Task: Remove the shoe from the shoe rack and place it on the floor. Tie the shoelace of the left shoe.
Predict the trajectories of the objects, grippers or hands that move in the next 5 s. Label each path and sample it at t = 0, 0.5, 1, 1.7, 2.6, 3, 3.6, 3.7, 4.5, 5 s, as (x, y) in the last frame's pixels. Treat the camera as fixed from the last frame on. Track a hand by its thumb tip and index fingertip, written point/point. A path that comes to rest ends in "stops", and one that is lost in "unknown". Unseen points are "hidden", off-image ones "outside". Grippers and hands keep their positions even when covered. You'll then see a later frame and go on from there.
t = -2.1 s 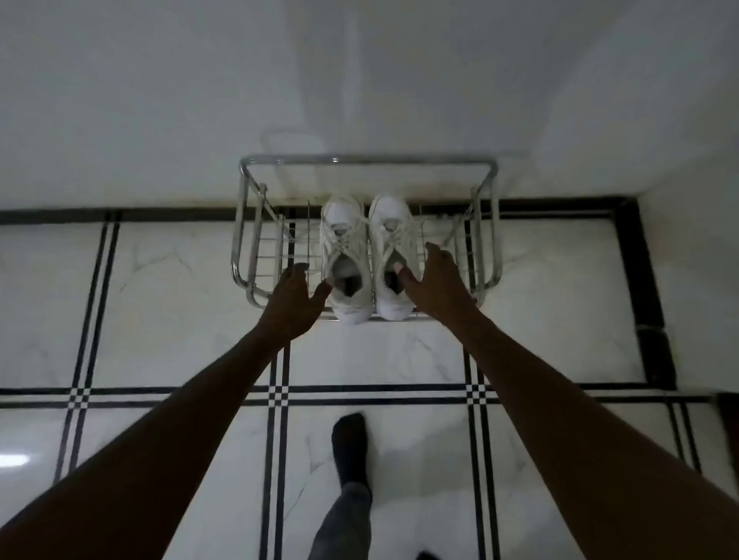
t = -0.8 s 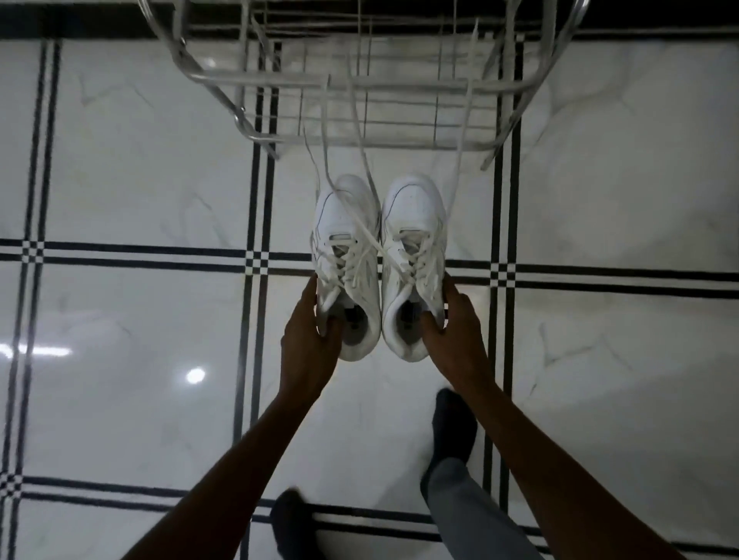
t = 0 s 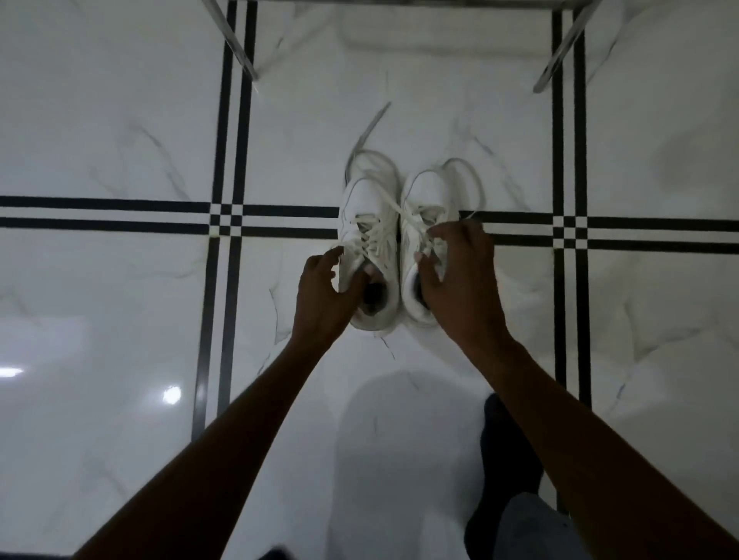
white lace-up sneaker: (369, 247) (368, 261) (355, 276) (343, 288) (352, 288) (350, 290) (351, 280) (350, 285) (339, 283) (341, 284)
white lace-up sneaker: (425, 240) (416, 292) stops
left hand: (371, 267)/(346, 246) (354, 243)/(349, 249) (325, 259)/(316, 264) (310, 266)/(324, 270) (328, 239)/(338, 242) (323, 244)/(320, 252) (229, 253)/(244, 272) (226, 238)/(241, 263) (273, 247)/(269, 220) (287, 289)/(304, 276)
right hand: (422, 256)/(431, 236) (364, 245)/(373, 240) (375, 251)/(378, 247) (350, 252)/(353, 255) (356, 249)/(350, 244) (348, 236)/(351, 237) (394, 241)/(410, 249) (392, 245)/(407, 251) (376, 264)/(370, 218) (377, 269)/(372, 272)

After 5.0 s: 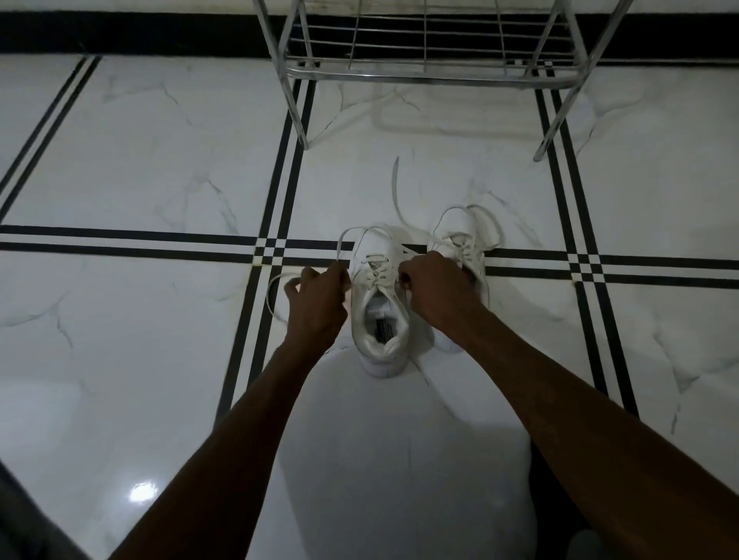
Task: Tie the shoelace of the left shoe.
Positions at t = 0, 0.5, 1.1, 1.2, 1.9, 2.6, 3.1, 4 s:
left hand: (327, 303)/(345, 290) (338, 297)/(349, 291) (324, 303)/(335, 299) (335, 301)/(342, 300) (355, 234)/(363, 252) (370, 255)/(383, 244) (367, 270)/(357, 212) (363, 275)/(373, 243)
right hand: (415, 282)/(409, 286) (402, 292)/(397, 290) (406, 296)/(402, 293) (405, 296)/(408, 302) (394, 231)/(379, 240) (378, 254)/(388, 248) (374, 260)/(366, 264) (381, 257)/(383, 254)

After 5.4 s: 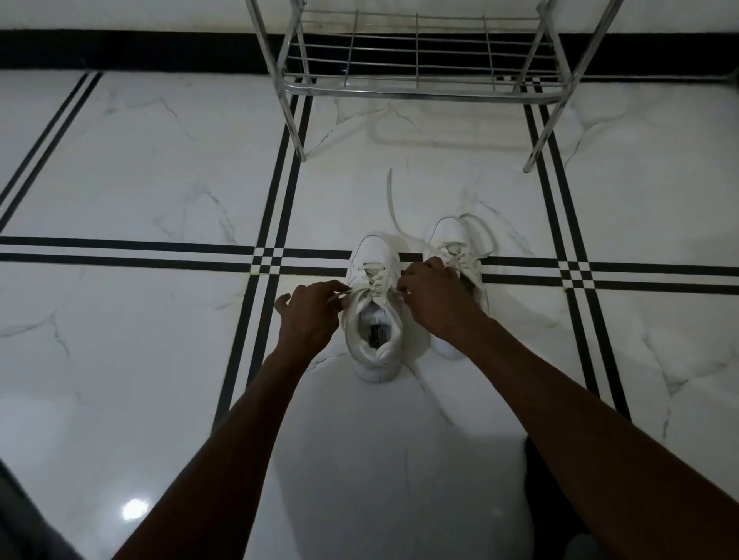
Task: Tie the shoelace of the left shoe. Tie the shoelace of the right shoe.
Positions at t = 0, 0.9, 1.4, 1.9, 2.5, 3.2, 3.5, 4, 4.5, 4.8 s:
white lace-up sneaker: (373, 305) (370, 307) (339, 289) (365, 289) stops
white lace-up sneaker: (461, 269) (461, 269) (461, 269) (469, 285) (438, 301) (439, 304) (443, 304) stops
left hand: (339, 298)/(349, 289) (338, 290)/(347, 300) (328, 245)/(318, 251) (463, 297)/(444, 273) (427, 283)/(420, 282) (422, 271)/(412, 284) (421, 238)/(422, 252) (425, 242)/(422, 266) (416, 250)/(399, 260) (374, 205)/(351, 249)
right hand: (406, 302)/(400, 291) (395, 302)/(397, 295) (388, 280)/(378, 269) (471, 291)/(473, 287) (433, 280)/(436, 277) (441, 275)/(443, 272) (428, 269)/(418, 271) (432, 269)/(436, 265) (442, 253)/(445, 250) (447, 253)/(451, 254)

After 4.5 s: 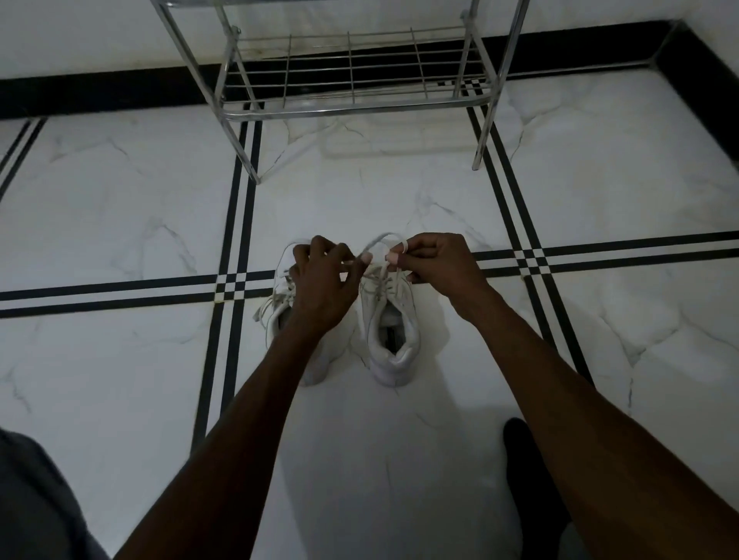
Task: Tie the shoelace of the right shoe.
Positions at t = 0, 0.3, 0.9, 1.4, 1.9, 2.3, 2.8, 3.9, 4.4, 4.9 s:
left hand: (368, 259)/(354, 270) (318, 221)/(302, 267) (372, 282)/(369, 284) (359, 309)/(366, 290) (339, 318)/(353, 314) (356, 310)/(371, 308) (349, 326)/(364, 315) (360, 273)/(378, 285) (376, 261)/(387, 263) (391, 268)/(388, 258)
right hand: (392, 259)/(395, 256) (397, 259)/(401, 258) (404, 257)/(406, 263) (416, 292)/(416, 268) (433, 304)/(424, 306) (418, 297)/(411, 294) (423, 305)/(418, 311) (434, 257)/(424, 277) (405, 268)/(394, 252) (390, 264)/(386, 268)

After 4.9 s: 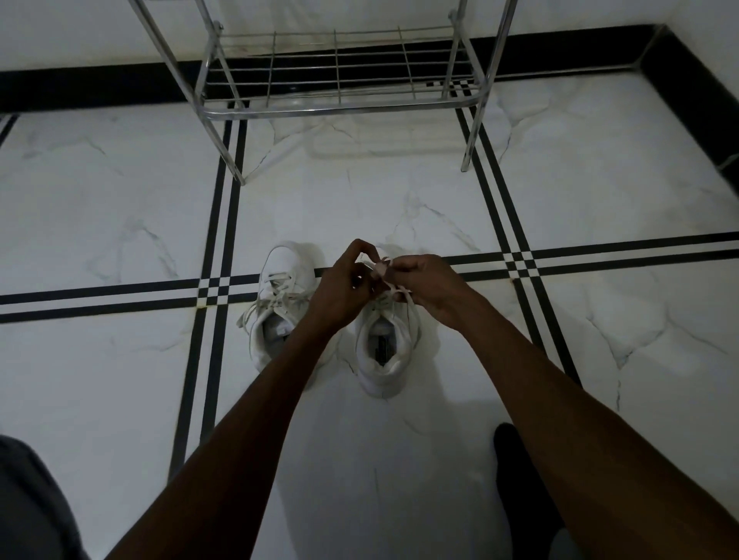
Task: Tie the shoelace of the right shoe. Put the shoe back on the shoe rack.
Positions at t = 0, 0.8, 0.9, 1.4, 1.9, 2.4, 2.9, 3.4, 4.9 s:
white lace-up sneaker: (282, 308) (282, 308) (282, 308) (282, 308) (282, 308) (282, 308) (282, 308) (282, 308) (320, 138)
white lace-up sneaker: (385, 319) (382, 320) (383, 320) (384, 318) (384, 318) (384, 318) (386, 319) (384, 319) (414, 166)
left hand: (378, 272)/(375, 263) (375, 280)/(370, 258) (378, 280)/(380, 263) (326, 308)/(337, 302) (321, 314)/(330, 313) (353, 310)/(369, 302) (334, 324)/(348, 324) (348, 305)/(342, 287) (309, 211)/(282, 174)
right hand: (378, 269)/(374, 272) (383, 273)/(386, 269) (383, 274)/(386, 267) (431, 307)/(441, 308) (439, 302)/(446, 302) (407, 308)/(406, 308) (434, 310)/(420, 303) (401, 309)/(416, 296) (445, 173)/(441, 149)

